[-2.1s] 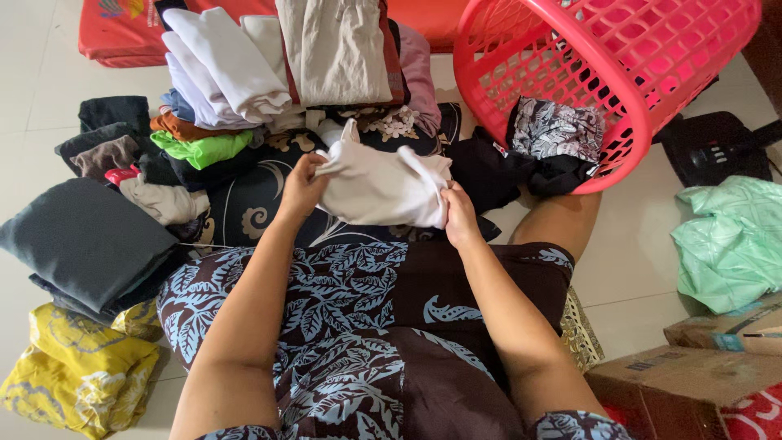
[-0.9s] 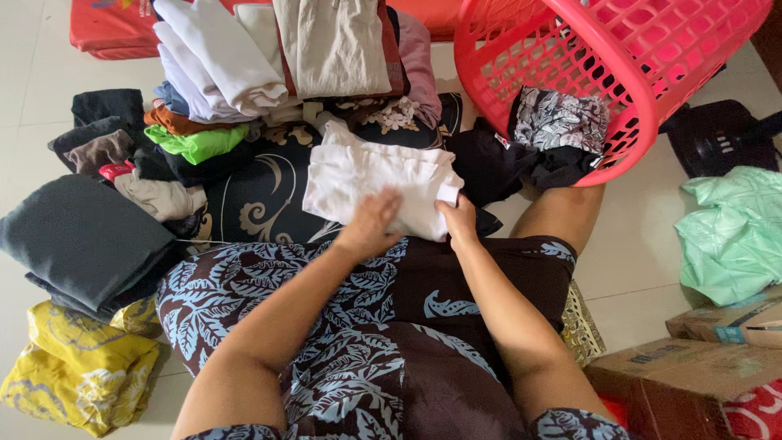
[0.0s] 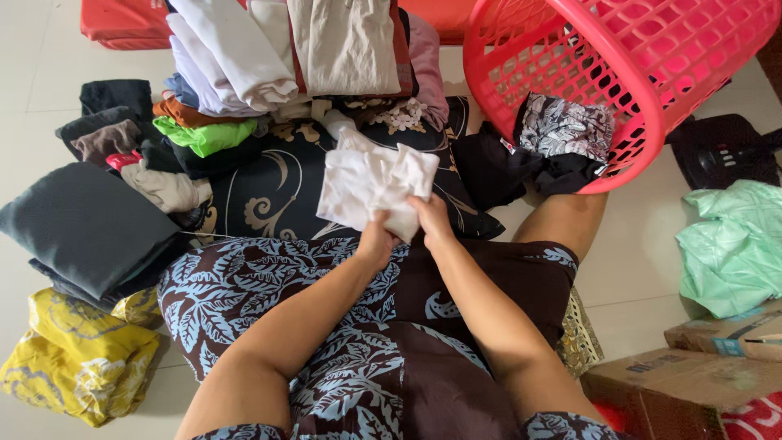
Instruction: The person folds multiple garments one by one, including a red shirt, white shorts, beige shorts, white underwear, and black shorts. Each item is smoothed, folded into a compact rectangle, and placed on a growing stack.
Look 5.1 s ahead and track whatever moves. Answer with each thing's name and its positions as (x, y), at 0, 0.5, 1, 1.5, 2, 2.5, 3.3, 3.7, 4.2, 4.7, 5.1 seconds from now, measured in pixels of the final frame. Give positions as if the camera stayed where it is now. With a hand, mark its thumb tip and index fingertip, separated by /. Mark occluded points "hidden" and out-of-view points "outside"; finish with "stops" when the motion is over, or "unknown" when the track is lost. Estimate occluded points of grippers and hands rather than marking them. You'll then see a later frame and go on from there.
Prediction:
white underwear: (376, 187) (377, 180) (373, 195) (354, 146) (259, 29) (260, 40) (244, 29) stops
plain black shirt with neck label: (491, 169) (491, 169) (491, 169) (491, 169) (491, 169) (491, 169) (491, 169) (489, 153) (426, 134) (362, 174) (340, 180)
left hand: (386, 210)/(393, 204) (364, 164)/(368, 171) (358, 165)/(365, 168) (347, 159)/(329, 152) (280, 72)/(249, 30) (279, 90)/(271, 69) (443, 149)/(456, 125) (462, 192)/(471, 176) (333, 92)/(364, 100) (257, 153)/(255, 147) (245, 141)/(236, 139)
right hand: (406, 196)/(409, 195) (364, 213)/(369, 189) (379, 201)/(382, 192) (363, 155)/(367, 135) (288, 58)/(290, 21) (285, 91)/(281, 70) (448, 150)/(457, 134) (483, 178)/(515, 179) (364, 184)/(358, 166) (285, 220)/(272, 195) (340, 203)/(349, 172)

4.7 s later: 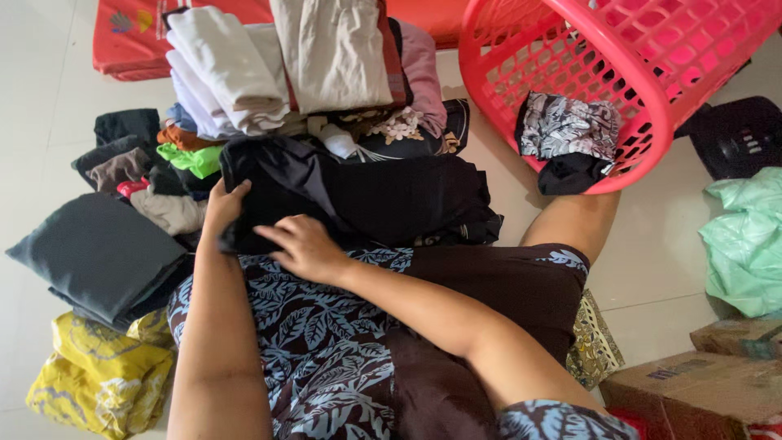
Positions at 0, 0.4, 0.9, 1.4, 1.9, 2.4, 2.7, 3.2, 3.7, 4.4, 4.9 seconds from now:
plain black shirt with neck label: (354, 196) (330, 206) (304, 192) (321, 203) (326, 208) (324, 215) (350, 203) (367, 197) (366, 190) (363, 192) (349, 186)
left hand: (249, 182)/(248, 175) (236, 172)/(228, 170) (220, 175)/(220, 170) (263, 180)/(250, 149) (283, 179)/(271, 165) (220, 191)/(218, 178) (326, 220)/(312, 180) (328, 221)/(316, 184) (331, 211)/(328, 192) (316, 202)/(324, 187) (317, 175)/(306, 143)
right hand: (275, 253)/(260, 230) (332, 230)/(339, 197) (357, 130)/(351, 117) (334, 235)/(327, 197) (332, 233)/(337, 194) (321, 233)/(314, 194) (419, 181)/(435, 155) (466, 176)/(476, 173) (441, 193)/(443, 166) (463, 188)/(459, 180) (402, 138)/(386, 125)

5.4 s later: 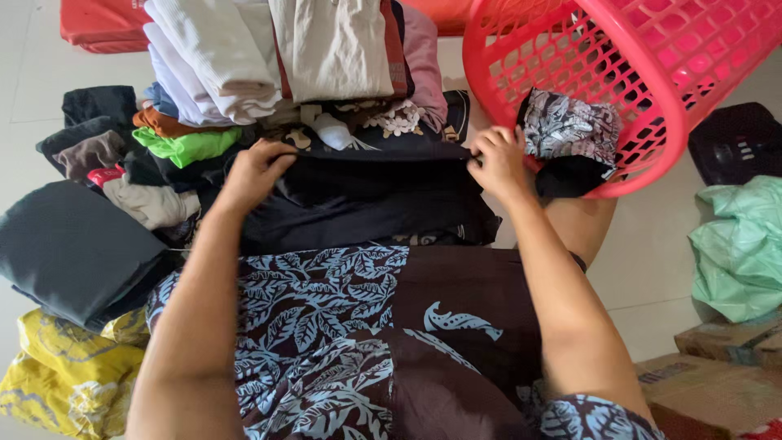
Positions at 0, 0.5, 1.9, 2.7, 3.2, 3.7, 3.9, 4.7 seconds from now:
plain black shirt with neck label: (364, 198) (371, 199) (356, 199) (326, 203) (307, 212) (308, 209) stops
left hand: (292, 162)/(294, 150) (284, 171)/(277, 157) (423, 228)/(421, 183) (379, 185)/(379, 160) (333, 199)/(326, 186) (337, 170)/(321, 163) (323, 168)/(307, 170) (314, 151)/(318, 149)
right hand: (474, 164)/(479, 155) (492, 163)/(501, 152) (473, 194)/(473, 200) (435, 182)/(461, 153) (378, 216)/(377, 192) (366, 191)/(372, 160) stops

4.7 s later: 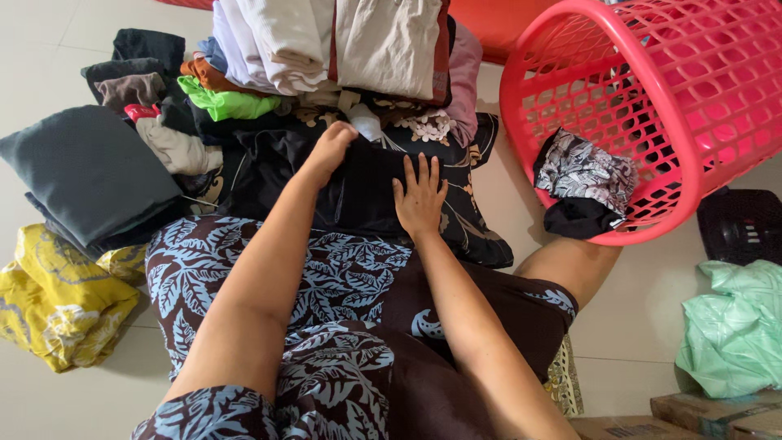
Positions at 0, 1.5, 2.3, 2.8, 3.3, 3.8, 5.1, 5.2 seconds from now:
plain black shirt with neck label: (336, 183) (331, 184) (416, 191) (392, 184) (378, 191) (379, 196) (378, 203) (379, 205)
left hand: (352, 135)/(355, 134) (388, 194)/(374, 158) (450, 190)/(436, 171) (343, 148)/(360, 162) (378, 178)/(375, 148) (379, 189)/(373, 158) (358, 180)/(338, 174) (358, 180)/(339, 173)
right hand: (395, 182)/(407, 158) (404, 184)/(416, 159) (496, 195)/(506, 165) (345, 202)/(348, 173) (380, 187)/(383, 163) (390, 188)/(403, 161) (365, 211)/(376, 177) (365, 213)/(376, 178)

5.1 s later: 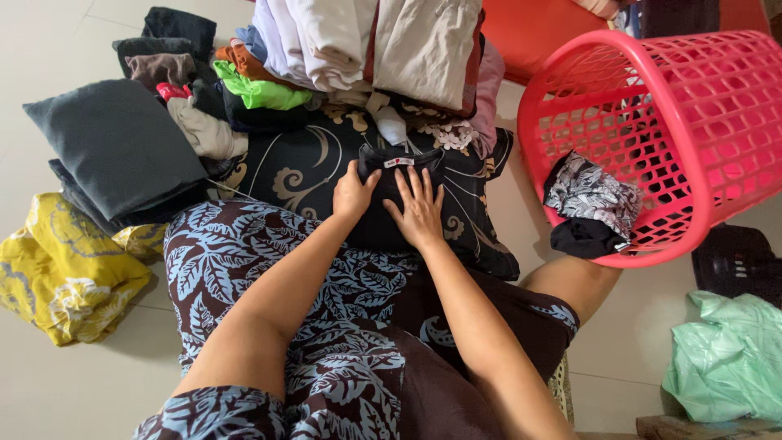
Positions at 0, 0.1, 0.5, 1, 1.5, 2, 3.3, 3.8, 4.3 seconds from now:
plain black shirt with neck label: (397, 196) (398, 197) (400, 203) (392, 188) (191, 125) (160, 146) hidden hidden (134, 143)
black shirt with white graphic print: (591, 204) (591, 204) (591, 204) (591, 204) (591, 204) (591, 204) (598, 208) (585, 214) (501, 181)
left hand: (381, 171)/(360, 163) (380, 171)/(362, 163) (387, 192)/(362, 164) (373, 168)/(360, 138) (150, 108)/(89, 77) (189, 157)/(150, 130) (569, 238)/(584, 224) (561, 220)/(555, 208) (435, 169)/(453, 166)
right hand: (385, 202)/(399, 169) (385, 203)/(399, 171) (409, 208)/(427, 183) (414, 208)/(438, 185) (254, 138)/(263, 90) (210, 191)/(198, 152) (585, 237)/(604, 221) (564, 228)/(576, 218) (506, 227)/(534, 214)

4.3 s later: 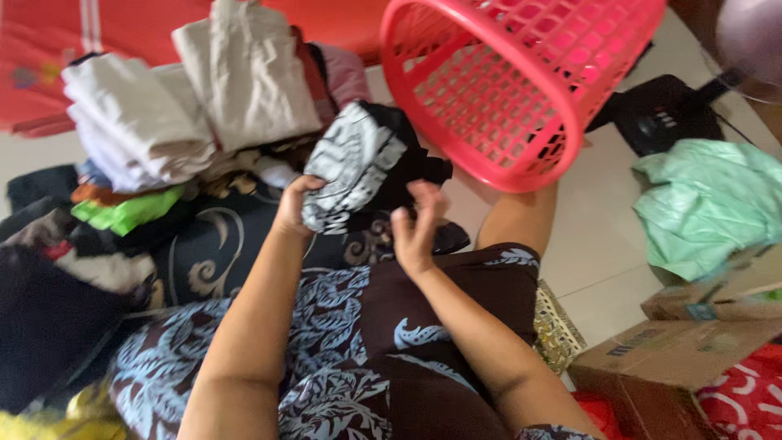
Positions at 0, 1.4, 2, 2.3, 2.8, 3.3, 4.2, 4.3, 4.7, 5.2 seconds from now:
black shirt with white graphic print: (364, 169) (320, 230) (276, 212) (294, 211) (316, 212) (304, 220) (293, 229) (286, 230) (303, 224) (293, 222)
left hand: (319, 184)/(337, 171) (271, 208)/(271, 195) (231, 222)/(182, 217) (218, 227)/(208, 215) (228, 236)/(195, 220) (229, 248)/(199, 222) (209, 245)/(205, 234) (206, 238)/(200, 226) (247, 237)/(232, 211) (226, 231)/(217, 218)
right hand: (398, 205)/(415, 181) (397, 151)/(404, 158) (379, 213)/(379, 169) (404, 186)/(397, 174) (474, 187)/(465, 185) (402, 205)/(403, 200) (269, 228)/(276, 204) (267, 211)/(274, 200) (323, 168)/(323, 160) (294, 199)/(277, 155)

